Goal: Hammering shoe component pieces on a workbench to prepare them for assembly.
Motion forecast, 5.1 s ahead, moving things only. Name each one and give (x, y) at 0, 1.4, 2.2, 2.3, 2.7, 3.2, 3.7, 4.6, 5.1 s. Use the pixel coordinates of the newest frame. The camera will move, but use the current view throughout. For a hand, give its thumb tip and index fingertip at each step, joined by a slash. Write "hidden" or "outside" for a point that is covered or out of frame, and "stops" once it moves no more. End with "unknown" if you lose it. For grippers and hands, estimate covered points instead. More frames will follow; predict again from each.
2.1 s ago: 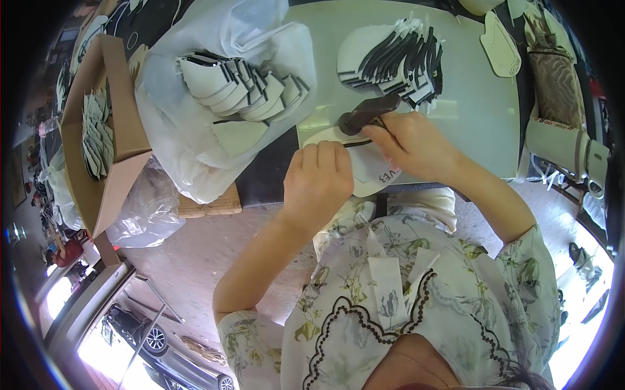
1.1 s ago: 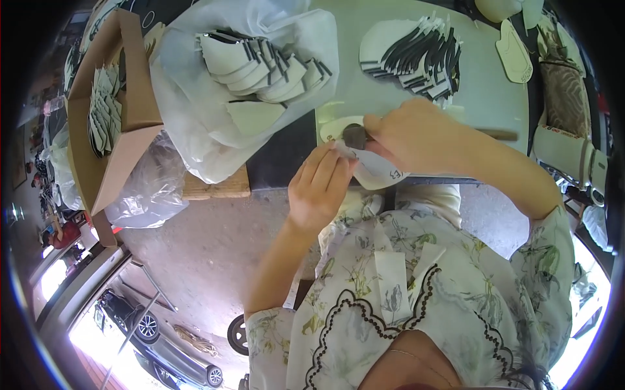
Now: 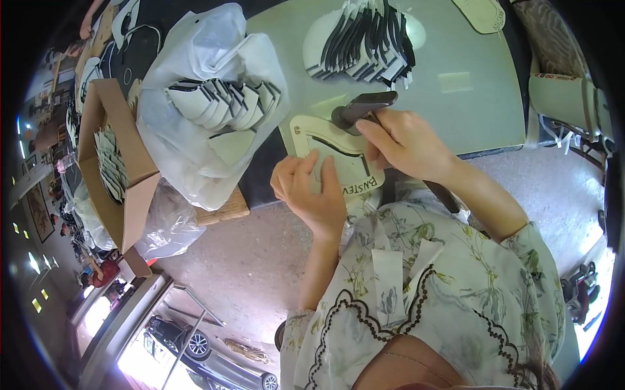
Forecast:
hammer with dark metal head and wooden handle: (365, 109) (387, 67) (402, 51) (401, 49) (399, 51) (408, 82) (403, 75) (382, 93) (391, 84)
cream template card with black lettering: (337, 156) (337, 156) (337, 156) (337, 156) (337, 156) (337, 156) (337, 156) (337, 156) (360, 137)
white shoe piece with black trim: (338, 165) (189, 98) stops
white shoe piece with black trim: (316, 45) (316, 45) (316, 45) (316, 45) (277, 70) (340, 123) (354, 130) (350, 129) (354, 136)
left hand: (334, 163)/(315, 151) (182, 83)/(161, 81) (316, 51)/(317, 24) (316, 44)/(319, 13) (288, 77)/(274, 67) (349, 128)/(335, 125) (362, 134)/(342, 142) (338, 139)/(329, 148) (350, 146)/(343, 163)
right hand: (363, 126)/(363, 133) (376, 78)/(376, 91) (394, 59)/(400, 85) (395, 56)/(401, 82) (396, 60)/(397, 84) (403, 93)/(400, 107) (398, 89)/(398, 107) (380, 114)/(382, 115) (396, 103)/(410, 97)

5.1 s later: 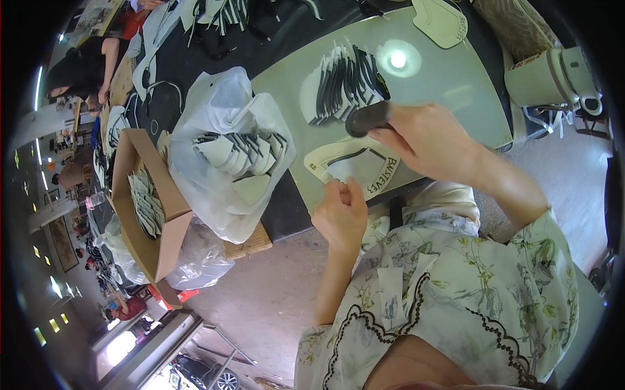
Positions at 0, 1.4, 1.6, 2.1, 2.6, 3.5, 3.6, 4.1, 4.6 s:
hammer with dark metal head and wooden handle: (371, 119) (387, 141) (388, 146) (390, 143) (388, 145) (386, 149) (382, 154) (383, 156) (374, 157)
white shoe piece with black trim: (354, 169) (363, 169) (364, 168) (371, 169) (376, 169) (372, 172) (371, 171) (365, 174) (367, 176)
left hand: (351, 178)/(347, 193) (360, 178)/(342, 156) (359, 174)/(347, 155) (363, 165)/(364, 159) (364, 167)/(372, 159) (353, 175)/(361, 160) (354, 175)/(361, 161) (348, 180)/(353, 163) (359, 186)/(352, 165)
right hand: (377, 135)/(390, 126) (391, 158)/(406, 148) (396, 155)/(414, 148) (397, 153)/(417, 146) (396, 153)/(415, 143) (395, 157)/(413, 148) (392, 162)/(408, 152) (386, 165)/(402, 152) (383, 168)/(401, 157)

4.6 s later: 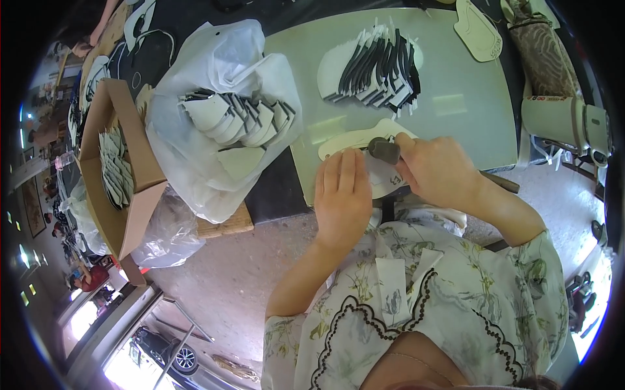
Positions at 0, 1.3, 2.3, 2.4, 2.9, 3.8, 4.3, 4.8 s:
hammer with dark metal head and wooden handle: (386, 150) (366, 145) (398, 118) (414, 115) (407, 119) (403, 112) (398, 104) (383, 97)
cream template card with black lettering: (370, 159) (364, 160) (363, 152) (364, 141) stops
white shoe piece with black trim: (375, 169) (369, 167) (361, 156) (363, 146) stops
left hand: (361, 176)/(360, 154) (362, 177)/(355, 167) (347, 156)/(328, 121) (344, 154)/(328, 119) (347, 159)/(324, 139) (356, 161)/(340, 146) (362, 142)/(346, 128) (339, 124)/(316, 115)
right hand: (394, 163)/(413, 156) (373, 154)/(394, 146) (396, 138)/(402, 139) (405, 134)/(404, 142) (402, 131)/(403, 142) (399, 125)/(396, 135) (397, 113)/(395, 126) (378, 110)/(375, 124)

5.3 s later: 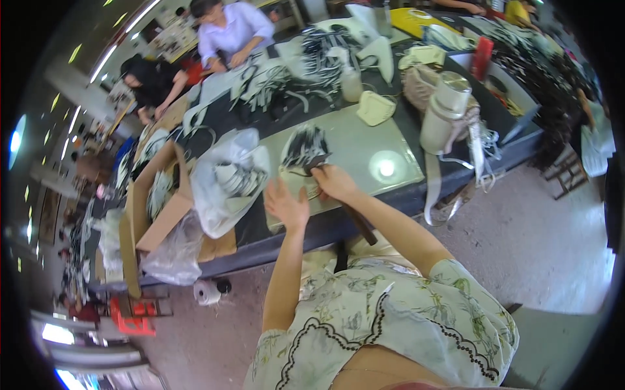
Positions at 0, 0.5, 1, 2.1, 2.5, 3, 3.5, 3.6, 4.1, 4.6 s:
hammer with dark metal head and wooden handle: (315, 166) (317, 167) (320, 169) (347, 147) (339, 152) (327, 162) (326, 162) (325, 163) (325, 164) (321, 165)
white shoe piece with black trim: (302, 188) (302, 188) (303, 187) (226, 170) stops
white shoe piece with black trim: (289, 150) (289, 150) (289, 150) (282, 157) (290, 186) (305, 192) stops
left hand: (302, 191)/(283, 180) (297, 191)/(285, 184) (306, 189)/(301, 186) (285, 155)/(281, 145) (289, 185)/(279, 181) (306, 193)/(291, 187) (305, 197)/(289, 189) (304, 197)/(289, 189) (305, 194)/(291, 187) (297, 199)/(284, 189)
right hand: (312, 170)/(317, 182) (316, 173)/(323, 185) (317, 175)/(323, 187) (344, 151)/(351, 166) (337, 155)/(338, 171) (323, 169)/(328, 183) (324, 169)/(327, 182) (322, 169)/(324, 181) (321, 170)/(322, 182) (317, 174)/(319, 182)

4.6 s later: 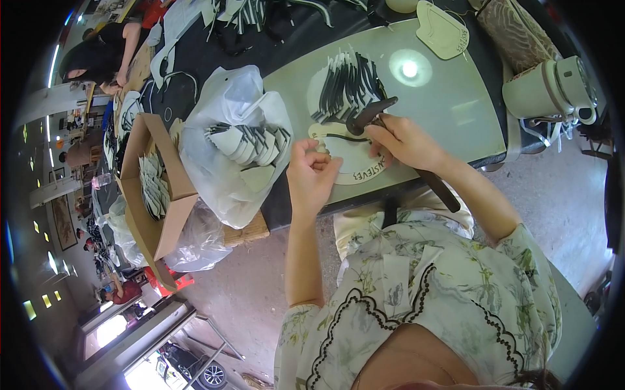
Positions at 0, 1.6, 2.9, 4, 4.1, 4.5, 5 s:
hammer with dark metal head and wooden handle: (371, 114) (373, 139) (373, 146) (365, 149) (365, 149) (361, 149) (352, 147)
cream template card with black lettering: (350, 154) (358, 162) (355, 163) (351, 169) stops
white shoe piece with black trim: (349, 154) (367, 164) (362, 168) stops
left hand: (338, 160)/(317, 146) (359, 163)/(364, 152) (348, 171)/(354, 157) (349, 175)/(346, 158) (352, 176)/(348, 159) (354, 180)/(345, 159) (348, 177)/(342, 164)
right hand: (369, 130)/(370, 137) (380, 143)/(396, 138) (382, 154)/(398, 145) (372, 155)/(384, 144) (371, 155)/(383, 144) (367, 156)/(382, 145) (359, 155)/(374, 143)

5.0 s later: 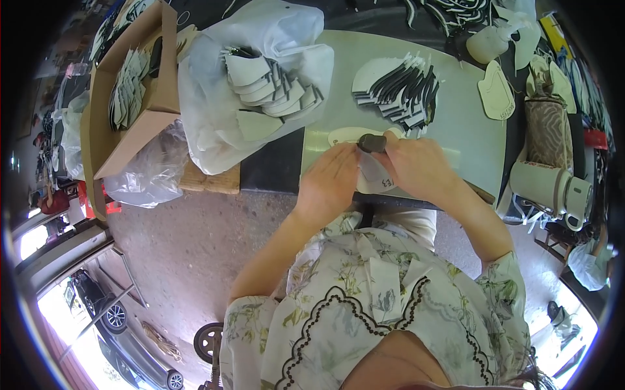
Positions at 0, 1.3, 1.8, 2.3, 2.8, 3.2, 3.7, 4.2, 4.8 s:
hammer with dark metal head and wooden handle: (373, 143) (364, 142) (396, 166) (372, 121) (412, 118) (409, 118) (415, 119) (404, 118) (407, 114)
white shoe piece with black trim: (369, 168) (372, 169) (367, 164) (364, 164) (365, 161) (369, 166) (243, 69) (250, 64) (250, 64)
white shoe piece with black trim: (365, 78) (365, 78) (365, 78) (365, 78) (365, 78) (365, 78) (365, 78) (366, 75) (361, 157)
left hand: (354, 170)/(356, 154) (346, 161)/(337, 152) (339, 149)/(340, 140) (338, 146)/(341, 130) (360, 167)/(347, 145) (359, 161)/(354, 152) (246, 65)/(219, 48) (368, 77)/(364, 60) (366, 162)/(349, 143)
right hand: (377, 155)/(396, 151) (371, 152)/(387, 143) (405, 176)/(417, 166) (372, 148)/(388, 140) (405, 127)/(403, 148) (399, 126)/(400, 145) (407, 122)/(404, 141) (400, 125)/(400, 144) (401, 125)/(397, 144)

